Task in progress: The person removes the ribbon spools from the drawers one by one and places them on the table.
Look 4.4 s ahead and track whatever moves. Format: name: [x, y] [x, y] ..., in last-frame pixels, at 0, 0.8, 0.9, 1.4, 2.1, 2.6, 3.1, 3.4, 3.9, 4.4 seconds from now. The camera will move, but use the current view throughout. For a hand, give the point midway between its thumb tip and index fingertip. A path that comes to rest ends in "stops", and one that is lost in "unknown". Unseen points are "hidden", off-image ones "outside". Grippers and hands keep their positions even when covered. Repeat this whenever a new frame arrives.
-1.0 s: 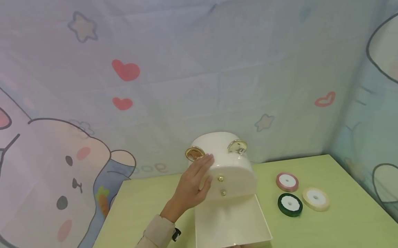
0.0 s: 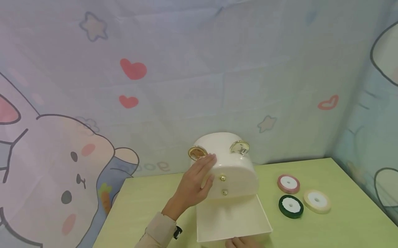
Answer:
cream plastic organizer drawer: hidden [230, 219] [230, 219] [229, 214] [229, 210] [229, 209] [228, 208] [229, 207] stops

